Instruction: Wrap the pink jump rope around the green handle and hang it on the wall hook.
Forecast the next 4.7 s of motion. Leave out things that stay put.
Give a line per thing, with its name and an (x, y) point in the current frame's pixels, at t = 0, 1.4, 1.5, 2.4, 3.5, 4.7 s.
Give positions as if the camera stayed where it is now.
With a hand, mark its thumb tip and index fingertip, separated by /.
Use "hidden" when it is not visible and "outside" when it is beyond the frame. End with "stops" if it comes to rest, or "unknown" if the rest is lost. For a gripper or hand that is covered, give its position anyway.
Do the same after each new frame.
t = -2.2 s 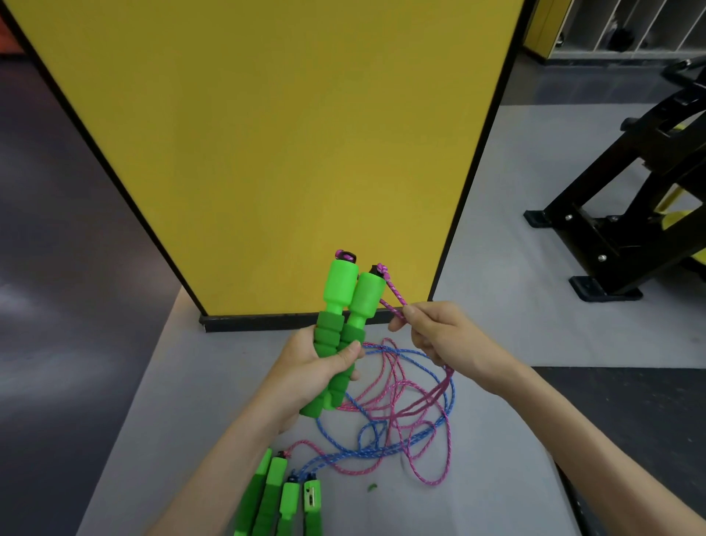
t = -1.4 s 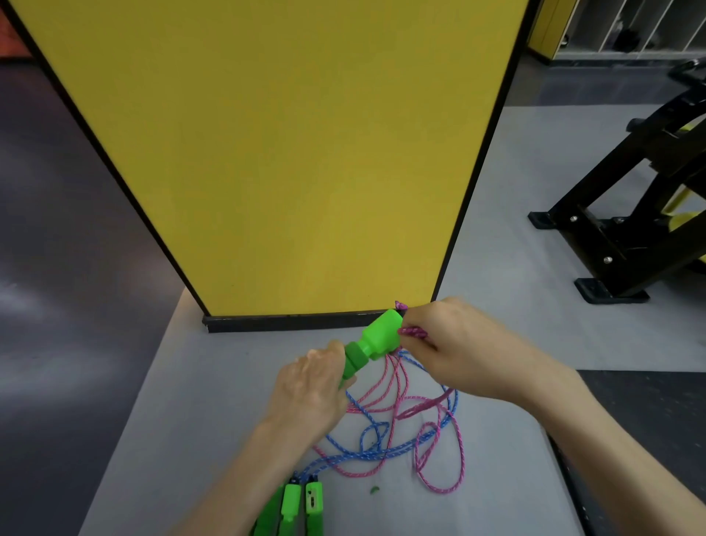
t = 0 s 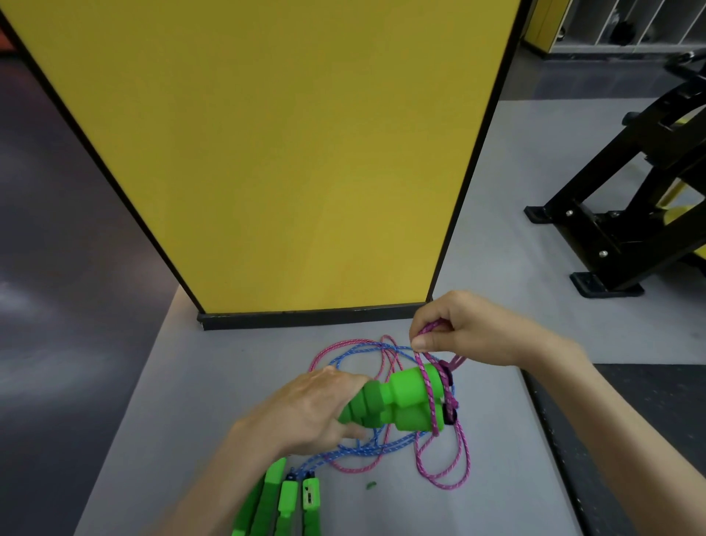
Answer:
pink jump rope with green handles: (392, 402) (355, 315) (352, 315) (361, 334) (419, 364) (343, 307)
left hand: (377, 430)/(368, 409) (369, 344)/(366, 338) (360, 341)/(358, 338) (324, 348)/(330, 326) (408, 411)/(398, 388) (354, 333)/(352, 332)
right hand: (407, 343)/(411, 349) (408, 298)/(404, 328) (405, 304)/(400, 330) (391, 308)/(397, 343) (415, 360)/(414, 349) (406, 292)/(408, 322)

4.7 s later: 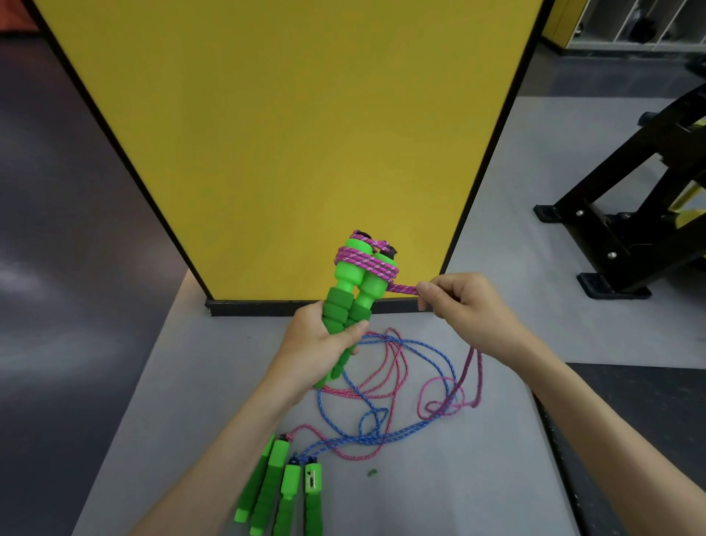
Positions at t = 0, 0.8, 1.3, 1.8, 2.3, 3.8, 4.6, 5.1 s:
pink jump rope with green handles: (355, 296) (382, 339) (419, 364) (429, 338) (395, 307) (376, 325) (446, 358) (383, 292)
left hand: (366, 322)/(363, 321) (352, 350)/(354, 335) (370, 361)/(383, 348) (418, 388)/(410, 370) (407, 340)/(409, 331) (342, 336)/(352, 324) (440, 399)/(422, 382) (406, 321)/(403, 319)
right hand: (418, 283)/(419, 313) (393, 299)/(420, 335) (402, 314)/(426, 336) (439, 337)/(416, 332) (415, 294)/(429, 318) (388, 296)/(406, 337) (432, 334)/(398, 337) (407, 294)/(420, 329)

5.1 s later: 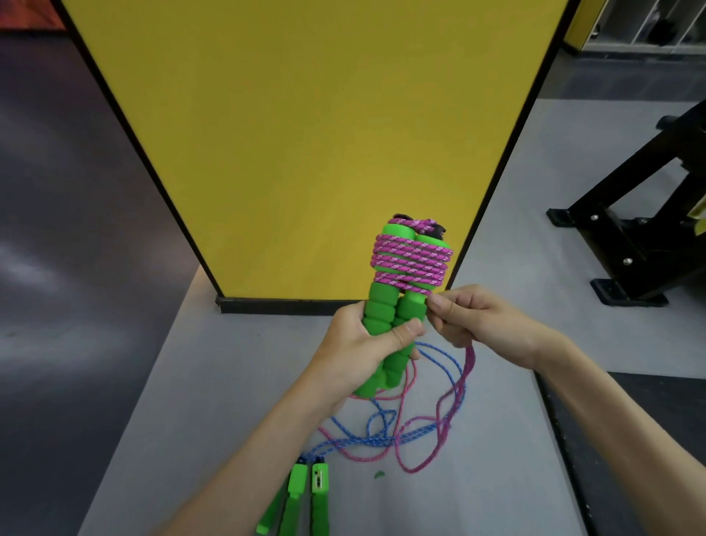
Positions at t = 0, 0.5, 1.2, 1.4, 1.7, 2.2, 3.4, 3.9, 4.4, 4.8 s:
pink jump rope with green handles: (400, 293) (387, 297) (379, 291) (388, 304) (412, 362) (453, 386) (406, 278) (382, 270) (395, 296) (440, 362)
left hand: (424, 323)/(420, 321) (414, 343)/(410, 326) (388, 323)/(369, 329) (380, 331)/(362, 326) (375, 355)/(381, 352) (430, 409)/(420, 390) (421, 337)/(409, 327) (384, 305)/(374, 304) (372, 325)/(361, 301) (381, 353)/(420, 314)
right hand: (425, 296)/(437, 331) (415, 300)/(403, 313) (398, 308)/(410, 334) (393, 322)/(417, 339) (401, 329)/(441, 346) (429, 359)/(449, 379) (405, 287)/(413, 318) (419, 294)/(413, 320) (400, 297)/(404, 331) (410, 301)/(418, 314)

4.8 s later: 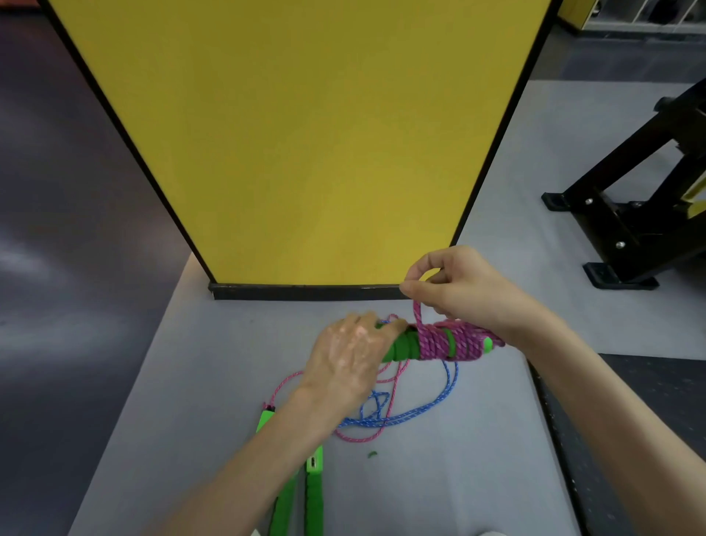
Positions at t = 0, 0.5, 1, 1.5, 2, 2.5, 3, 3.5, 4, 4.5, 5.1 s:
pink jump rope with green handles: (428, 343) (455, 366) (419, 267) (389, 252) (359, 241) (343, 234) (312, 226) (311, 220) (328, 219) (311, 220) (315, 226)
left hand: (370, 335)/(409, 296) (397, 367)/(430, 328) (413, 315)/(414, 304) (395, 292)/(397, 286) (371, 275)/(374, 271) (359, 268)/(357, 266) (334, 254)/(334, 253) (334, 252)/(332, 249) (346, 258)/(345, 252) (333, 252)/(331, 246) (330, 260)/(328, 256)
right hand: (398, 281)/(406, 295) (421, 318)/(431, 329) (416, 293)/(428, 313) (414, 303)/(404, 305) (425, 287)/(418, 294) (436, 280)/(431, 279) (442, 262)/(433, 260) (430, 273)/(420, 261) (443, 269)/(446, 270) (441, 269)/(443, 269) (448, 259)/(444, 270)

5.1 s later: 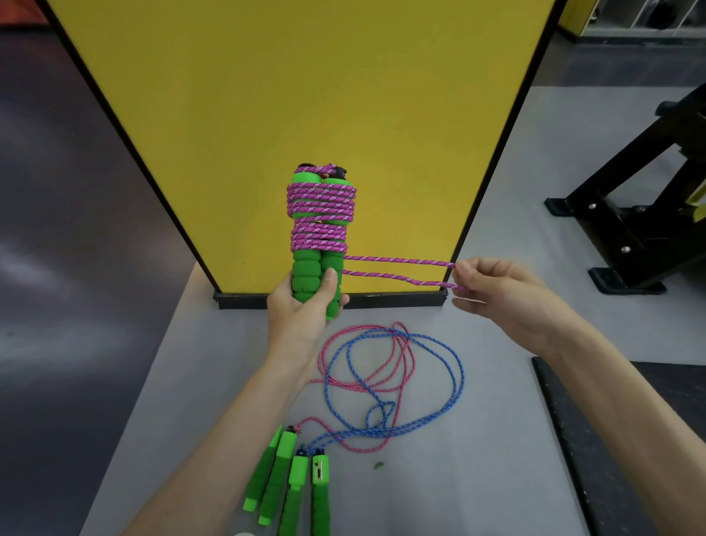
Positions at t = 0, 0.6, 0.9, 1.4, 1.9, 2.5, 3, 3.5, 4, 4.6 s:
pink jump rope with green handles: (320, 238) (332, 247) (371, 273) (410, 337) (401, 313) (444, 372) (464, 367) (445, 306) (432, 283) (413, 265)
left hand: (336, 271)/(333, 267) (336, 279)/(332, 286) (362, 303)/(343, 309) (394, 355)/(381, 338) (388, 343)/(375, 338) (418, 387)/(404, 367) (433, 395)/(425, 375) (429, 355)/(429, 343) (424, 329)/(414, 301) (408, 307)/(403, 296)
right hand: (453, 269)/(449, 280) (414, 252)/(452, 285) (395, 263)/(399, 282) (404, 292)/(398, 293) (424, 266)/(417, 273) (411, 300)/(413, 312) unknown

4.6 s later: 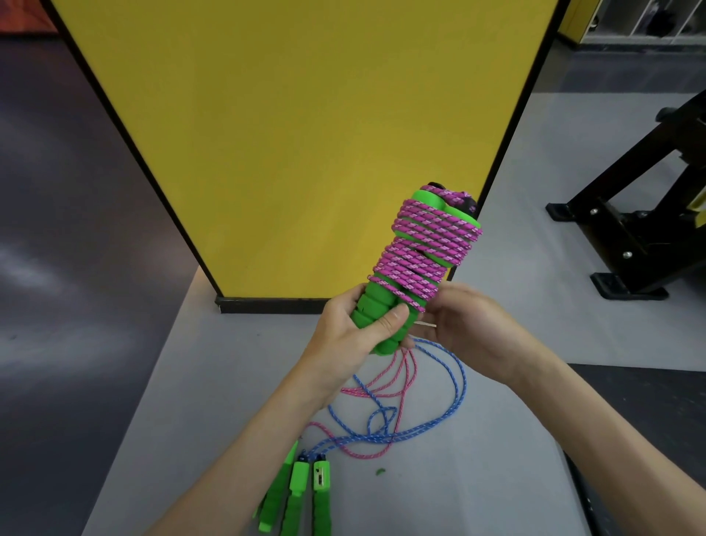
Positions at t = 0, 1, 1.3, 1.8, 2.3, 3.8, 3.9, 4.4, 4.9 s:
pink jump rope with green handles: (415, 270) (419, 290) (403, 280) (380, 275) (377, 275) (351, 273) (350, 273) (353, 270) (340, 269)
left hand: (410, 312)/(405, 300) (383, 305)/(372, 285) (394, 312)/(408, 293) (383, 312)/(380, 264) (389, 309)/(384, 270) (381, 271)/(365, 278) (391, 277)/(375, 282) (392, 318)/(379, 312) (381, 322)/(375, 300)
right hand: (408, 301)/(387, 295) (407, 311)/(393, 296) (411, 295)/(398, 286) (393, 311)/(389, 256) (390, 327)/(373, 261) (388, 324)/(371, 291) (390, 325)/(369, 291) (395, 337)/(381, 308) (403, 336)/(375, 314)

